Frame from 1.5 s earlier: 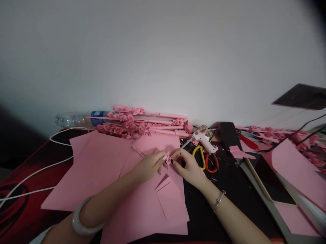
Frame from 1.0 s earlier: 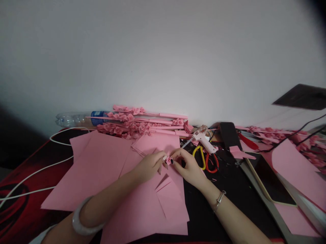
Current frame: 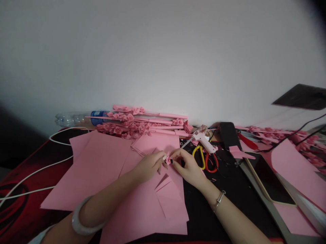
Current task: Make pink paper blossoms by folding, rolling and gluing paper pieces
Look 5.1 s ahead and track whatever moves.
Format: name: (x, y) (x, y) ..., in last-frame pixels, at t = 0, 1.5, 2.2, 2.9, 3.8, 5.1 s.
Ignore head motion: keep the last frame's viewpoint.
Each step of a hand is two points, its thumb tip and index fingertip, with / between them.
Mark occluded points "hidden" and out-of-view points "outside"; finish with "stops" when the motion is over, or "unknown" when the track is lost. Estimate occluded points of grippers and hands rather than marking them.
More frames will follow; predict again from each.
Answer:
small pink paper blossom: (168, 161) (155, 144) (152, 146) (150, 148) (129, 133) (126, 131)
left hand: (165, 158)/(165, 165) (156, 147)/(156, 143) (133, 133)/(132, 132) (152, 150)/(155, 147) (126, 134)/(132, 129) (127, 130)/(132, 129)
right hand: (174, 161)/(172, 160) (178, 155)/(175, 149) (179, 155)/(175, 150) (180, 155)/(177, 150) stops

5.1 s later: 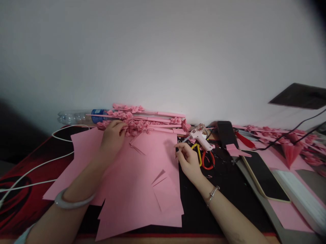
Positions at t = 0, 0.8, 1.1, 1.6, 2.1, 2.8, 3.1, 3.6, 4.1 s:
left hand: (125, 127)/(130, 127) (127, 132)/(133, 126) (126, 127)/(131, 124) (118, 121)/(120, 114) (124, 123)/(113, 108) (150, 152)/(154, 138) (146, 150)/(157, 140) (146, 141)/(148, 145) (147, 141)/(145, 146)

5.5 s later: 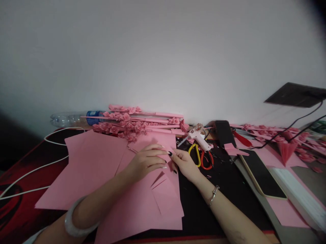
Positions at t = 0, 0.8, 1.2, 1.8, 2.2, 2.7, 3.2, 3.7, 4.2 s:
pink paper square with diagonal folds: (164, 157) (161, 148) (163, 154) (161, 150) (158, 151) stops
left hand: (165, 165)/(167, 167) (161, 148)/(160, 154) (164, 153)/(164, 155) (163, 151)/(166, 151) (157, 145)/(163, 146) unknown
right hand: (168, 152)/(169, 161) (171, 150)/(169, 161) (173, 151)/(165, 147) (175, 156)/(163, 143) (172, 158)/(160, 146) (172, 159)/(158, 148) (171, 159)/(157, 149) stops

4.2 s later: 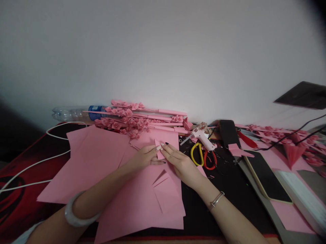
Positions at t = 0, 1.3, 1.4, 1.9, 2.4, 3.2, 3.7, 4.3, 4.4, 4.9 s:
pink paper square with diagonal folds: (160, 150) (169, 173) (168, 169) (166, 162) (163, 154) (160, 155) (161, 154) (163, 152) (163, 156) (164, 160)
left hand: (163, 147)/(164, 152) (169, 167)/(157, 172) (169, 162)/(158, 168) (170, 157)/(159, 163) (162, 148)/(155, 157) (163, 156)/(161, 155) (162, 150)/(163, 153) (159, 145)/(157, 143) (161, 148)/(159, 150) (162, 150)/(158, 157)
right hand: (173, 159)/(158, 148) (171, 151)/(177, 166) (169, 153)/(175, 165) (167, 156)/(176, 164) (169, 151)/(177, 165) (170, 159)/(169, 163) (170, 156)/(173, 164) (173, 153)/(174, 160) (172, 155)/(172, 161) (172, 156)/(178, 165)

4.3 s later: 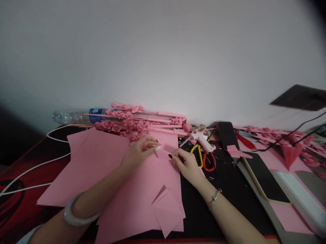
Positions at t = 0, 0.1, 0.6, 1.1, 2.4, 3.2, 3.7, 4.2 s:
pink paper square with diagonal folds: (162, 154) (163, 158) (164, 162) (156, 146) (171, 158) (168, 155) (165, 152) (163, 152)
left hand: (159, 147)/(157, 145) (160, 150)/(158, 152) (162, 152)/(158, 159) (152, 139)/(148, 147) (164, 156)/(164, 162) (171, 162)/(172, 163) (169, 161)/(173, 155) (163, 154)/(168, 152)
right hand: (173, 155)/(173, 161) (172, 156)/(172, 162) (172, 157)/(178, 166) (180, 148)/(181, 158) (173, 153)/(175, 157) (175, 155)/(168, 154) (176, 158)/(165, 144) (170, 161)/(164, 143)

